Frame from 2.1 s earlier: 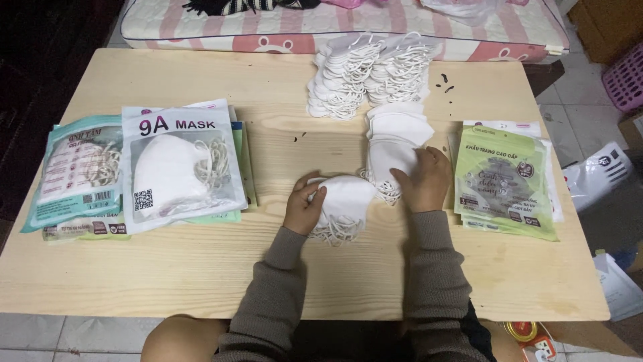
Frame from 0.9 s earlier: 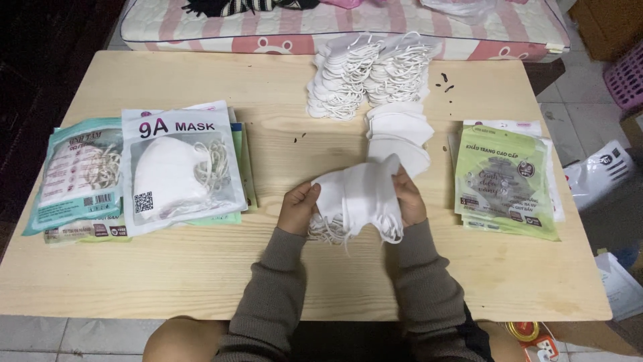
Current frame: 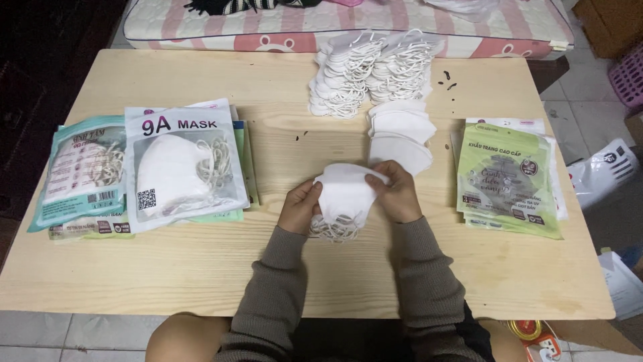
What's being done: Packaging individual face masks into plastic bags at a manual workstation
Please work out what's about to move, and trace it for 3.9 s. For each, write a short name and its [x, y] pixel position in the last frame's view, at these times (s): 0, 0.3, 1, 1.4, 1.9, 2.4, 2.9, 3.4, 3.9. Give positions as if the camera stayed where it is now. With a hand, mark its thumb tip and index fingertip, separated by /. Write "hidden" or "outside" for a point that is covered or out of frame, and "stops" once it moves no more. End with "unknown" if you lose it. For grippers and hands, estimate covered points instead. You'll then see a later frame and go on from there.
white face mask: [349, 191] [366, 185] [346, 198] [346, 200] [345, 201] [346, 201] [346, 201] hidden hidden
white face mask: [401, 153] [401, 153] [401, 153] [401, 153] [401, 153] [401, 153] [399, 157] [365, 190] [350, 197]
right hand: [366, 176]/[373, 171] [379, 166]/[387, 160] [392, 160]/[399, 157] [397, 169]/[425, 145] [407, 166]/[422, 153] [405, 169]/[420, 152] [414, 159]/[417, 155] [373, 171]/[377, 167] [363, 180]/[366, 179]

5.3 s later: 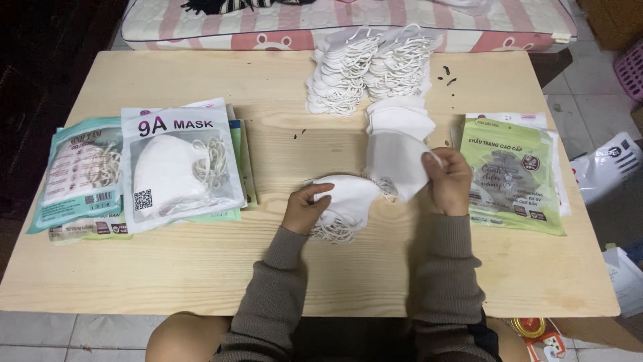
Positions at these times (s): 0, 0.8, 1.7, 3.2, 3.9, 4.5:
white face mask: [399, 165] [348, 203] [339, 196] hidden hidden hidden
white face mask: hidden [390, 155] [385, 182] [354, 206] [345, 206] hidden
white face mask: hidden hidden hidden [390, 157] [385, 178] [351, 198]
left hand: [329, 201]/[332, 187] [323, 190]/[328, 190] [316, 182]/[324, 179] [330, 191]/[337, 189] [325, 190]/[334, 186] [319, 185]/[332, 183]
right hand: [427, 153]/[431, 151] [397, 157]/[416, 140] [398, 161]/[405, 154] [406, 159]/[415, 153] [416, 157]/[420, 150] [375, 176]/[372, 171]

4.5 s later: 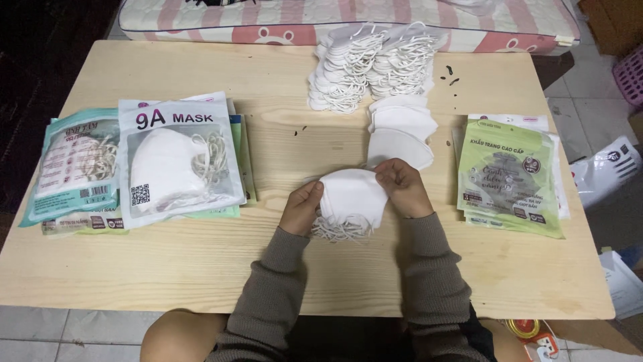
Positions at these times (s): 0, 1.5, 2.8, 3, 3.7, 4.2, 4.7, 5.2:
white face mask: [400, 148] [391, 153] [354, 201] [352, 201] [349, 196] [339, 196] hidden hidden
white face mask: hidden hidden [393, 151] [393, 151] [408, 156] [387, 186] [363, 186] [347, 190]
left hand: [321, 182]/[334, 181] [326, 186]/[334, 180] [322, 191]/[325, 192] [322, 190]/[325, 192] [321, 182]/[327, 178] stops
right hand: [377, 175]/[375, 169] [395, 167]/[418, 140] [392, 158]/[396, 156] [396, 166]/[421, 141] [441, 149]/[450, 149] [402, 161]/[409, 154] [384, 167]/[387, 162] [371, 171]/[375, 168]

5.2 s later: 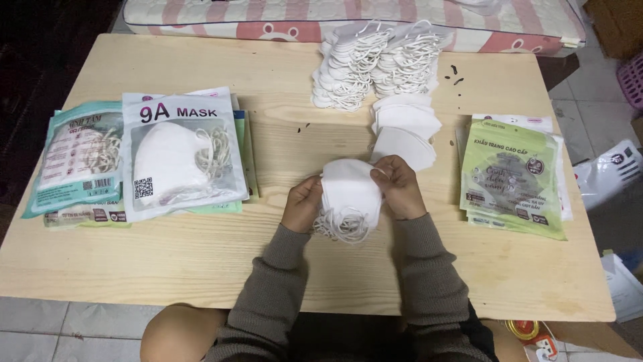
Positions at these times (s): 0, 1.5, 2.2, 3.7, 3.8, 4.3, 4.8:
white face mask: [351, 188] [350, 192] [358, 200] hidden hidden hidden hidden
white face mask: [404, 147] [404, 147] [396, 152] [360, 192] [358, 191] hidden hidden
white face mask: hidden hidden hidden [404, 151] [412, 146] [362, 191] [359, 188]
left hand: [318, 179]/[331, 179] [330, 182]/[333, 177] [333, 186]/[340, 180] [333, 183]/[339, 178] [330, 184]/[336, 178] [318, 179]/[326, 175] [324, 181]/[333, 176]
right hand: [374, 170]/[379, 166] [371, 171]/[374, 166] [415, 157]/[422, 154] [424, 153]/[433, 151] [431, 152]/[444, 149] [384, 176]/[387, 162] [384, 174]/[387, 164]

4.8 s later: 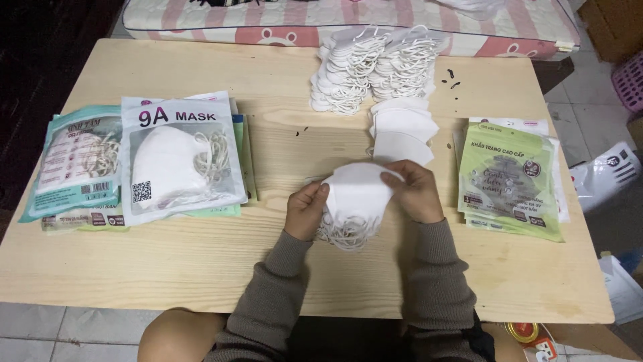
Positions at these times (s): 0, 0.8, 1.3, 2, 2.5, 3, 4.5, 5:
stack of white face masks: [350, 211] [352, 210] [353, 207] [355, 212] [345, 213] [372, 168] [385, 165] [385, 165]
white face mask: [403, 148] [403, 148] [393, 155] [361, 196] [297, 177] [316, 181] [336, 196] [329, 196]
white face mask: hidden hidden hidden hidden hidden hidden [396, 162] [370, 192]
left hand: [323, 185]/[331, 180] [331, 190]/[335, 184] [325, 186]/[330, 181] [333, 191]/[339, 191] [269, 170]/[278, 163] [288, 170]/[295, 163] [312, 179]/[319, 176] [313, 179]/[321, 174]
right hand: [382, 177]/[385, 167] [376, 178]/[378, 170] [407, 163]/[428, 142] [380, 177]/[380, 174] [347, 204]/[357, 167] [388, 173]/[410, 141] [412, 154]/[412, 152] [386, 172]/[389, 164]

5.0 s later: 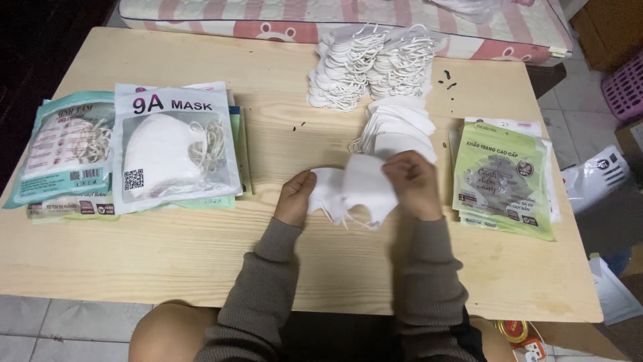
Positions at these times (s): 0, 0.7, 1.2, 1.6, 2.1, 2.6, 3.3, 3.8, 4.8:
white face mask: [369, 187] [339, 193] [342, 197] [338, 195] [336, 194] hidden hidden hidden hidden
white face mask: hidden [398, 157] [398, 157] [392, 162] [399, 165] [341, 198] [339, 196] [332, 194] hidden
white face mask: hidden hidden hidden hidden hidden [407, 161] [397, 163] [392, 168] [342, 205]
left hand: [311, 174]/[319, 170] [320, 177]/[329, 173] [320, 178]/[329, 173] [317, 176]/[326, 172] [315, 175]/[323, 171] [317, 177]/[327, 173] [320, 177]/[328, 171] [312, 175]/[321, 170] [323, 182]/[333, 178]
right hand: [385, 167]/[389, 159] [358, 168]/[359, 167] [393, 169]/[416, 134] [403, 157]/[412, 148] [427, 152]/[427, 150] [358, 178]/[357, 172] [399, 165]/[418, 137] [408, 158]/[419, 156] [346, 191]/[353, 183]

